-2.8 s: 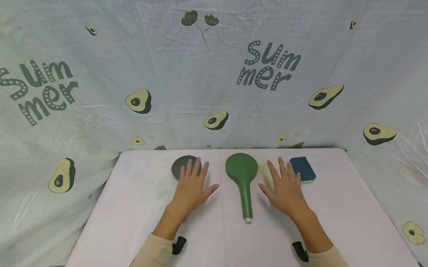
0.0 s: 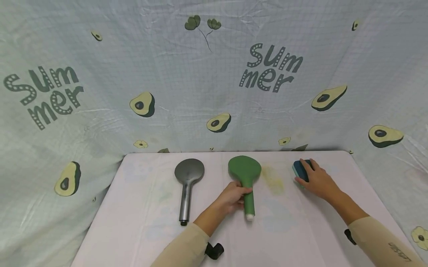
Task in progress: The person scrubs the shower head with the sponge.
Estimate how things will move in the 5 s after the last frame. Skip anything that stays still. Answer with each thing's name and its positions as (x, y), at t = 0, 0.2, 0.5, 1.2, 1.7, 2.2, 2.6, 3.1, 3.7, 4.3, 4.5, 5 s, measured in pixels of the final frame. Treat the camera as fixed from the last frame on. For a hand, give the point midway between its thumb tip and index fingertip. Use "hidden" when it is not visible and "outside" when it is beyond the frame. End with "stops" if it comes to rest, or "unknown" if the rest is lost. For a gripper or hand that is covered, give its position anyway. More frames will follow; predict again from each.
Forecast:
green shower head: (246, 180) (246, 180) (246, 178) (237, 163) (227, 155) (222, 151) (222, 147) (224, 146) (230, 149) (232, 148) (232, 146) (232, 150)
blue and teal sponge: (304, 171) (303, 170) (303, 169) (303, 169) (304, 168) (300, 158) (280, 151) (244, 151) (233, 141) (233, 125) (225, 150) (229, 133)
left hand: (248, 189) (248, 188) (248, 184) (238, 176) (228, 170) (221, 168) (221, 168) (224, 167) (229, 167) stops
right hand: (295, 170) (296, 170) (296, 170) (296, 169) (300, 169) (296, 158) (274, 152) (239, 160) (229, 149) (227, 134) (220, 158) (224, 140)

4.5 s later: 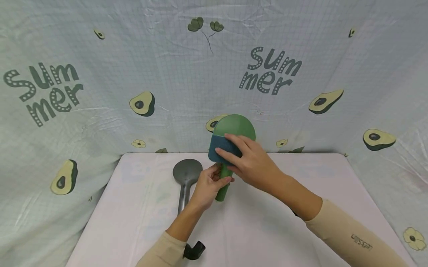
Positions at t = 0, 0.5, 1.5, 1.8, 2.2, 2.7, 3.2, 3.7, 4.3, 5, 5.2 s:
green shower head: (231, 147) (232, 150) (235, 147) (235, 150) (232, 150) (231, 153) (229, 148) (228, 148) (226, 147) (227, 147) (220, 147)
blue and teal sponge: (225, 150) (230, 133) (226, 142) (246, 114) (227, 148) (231, 134) (236, 145) (248, 132) (235, 152) (254, 121) (239, 146)
right hand: (219, 158) (225, 141) (220, 150) (236, 121) (221, 157) (225, 142) (230, 152) (242, 139) (230, 159) (248, 129) (233, 153)

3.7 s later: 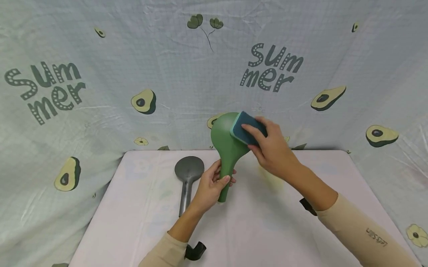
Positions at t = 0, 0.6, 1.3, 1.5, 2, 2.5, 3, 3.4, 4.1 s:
green shower head: (229, 146) (226, 145) (227, 145) (220, 145) (217, 147) (225, 149) (227, 150) (233, 156) (238, 154)
blue and teal sponge: (249, 130) (235, 150) (254, 119) (239, 145) (237, 139) (247, 121) (227, 155) (238, 131) (226, 158)
left hand: (227, 167) (226, 165) (226, 165) (222, 162) (216, 164) (223, 169) (226, 168) (233, 172) (234, 173)
right hand: (242, 137) (230, 157) (248, 127) (234, 151) (231, 146) (242, 127) (224, 163) (232, 140) (223, 166)

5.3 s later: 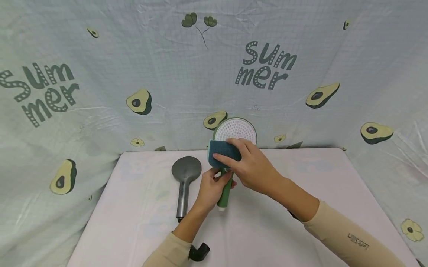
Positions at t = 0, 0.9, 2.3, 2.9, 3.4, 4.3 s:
green shower head: (233, 151) (233, 148) (227, 145) (226, 149) stops
blue and teal sponge: (225, 155) (226, 152) (230, 158) (243, 132) (229, 158) (232, 158)
right hand: (221, 161) (221, 162) (225, 166) (236, 141) (223, 166) (226, 167)

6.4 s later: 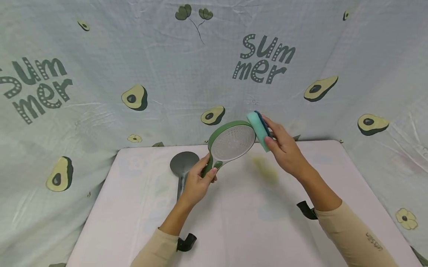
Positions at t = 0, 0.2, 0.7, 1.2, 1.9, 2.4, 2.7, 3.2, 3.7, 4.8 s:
green shower head: (226, 148) (226, 150) (224, 149) (225, 146) (229, 144) (228, 145) (229, 143) (232, 144) (220, 146) (220, 138)
blue and teal sponge: (260, 131) (261, 129) (239, 131) (244, 129) (263, 117) (232, 140) (228, 149) (228, 150) (250, 139) (234, 153)
left hand: (213, 160) (214, 160) (215, 158) (215, 153) (218, 154) (218, 155) (218, 157) (221, 161) (216, 153) (215, 144)
right hand: (260, 127) (259, 127) (234, 141) (236, 140) (257, 122) (228, 151) (224, 156) (224, 158) (242, 150) (229, 162)

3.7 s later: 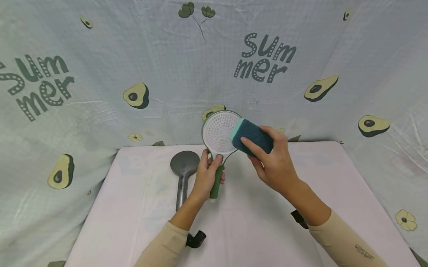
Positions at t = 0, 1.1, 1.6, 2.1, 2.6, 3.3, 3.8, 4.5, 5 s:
green shower head: (221, 145) (221, 137) (215, 134) (221, 136) (220, 140) stops
blue and teal sponge: (251, 138) (235, 151) (231, 181) (233, 148) (233, 185) (233, 163) (234, 170) (224, 188) (225, 168)
left hand: (217, 152) (216, 142) (209, 138) (216, 141) (213, 141) stops
right hand: (243, 148) (230, 160) (227, 187) (228, 157) (229, 192) (228, 172) (229, 177) (224, 195) (223, 176)

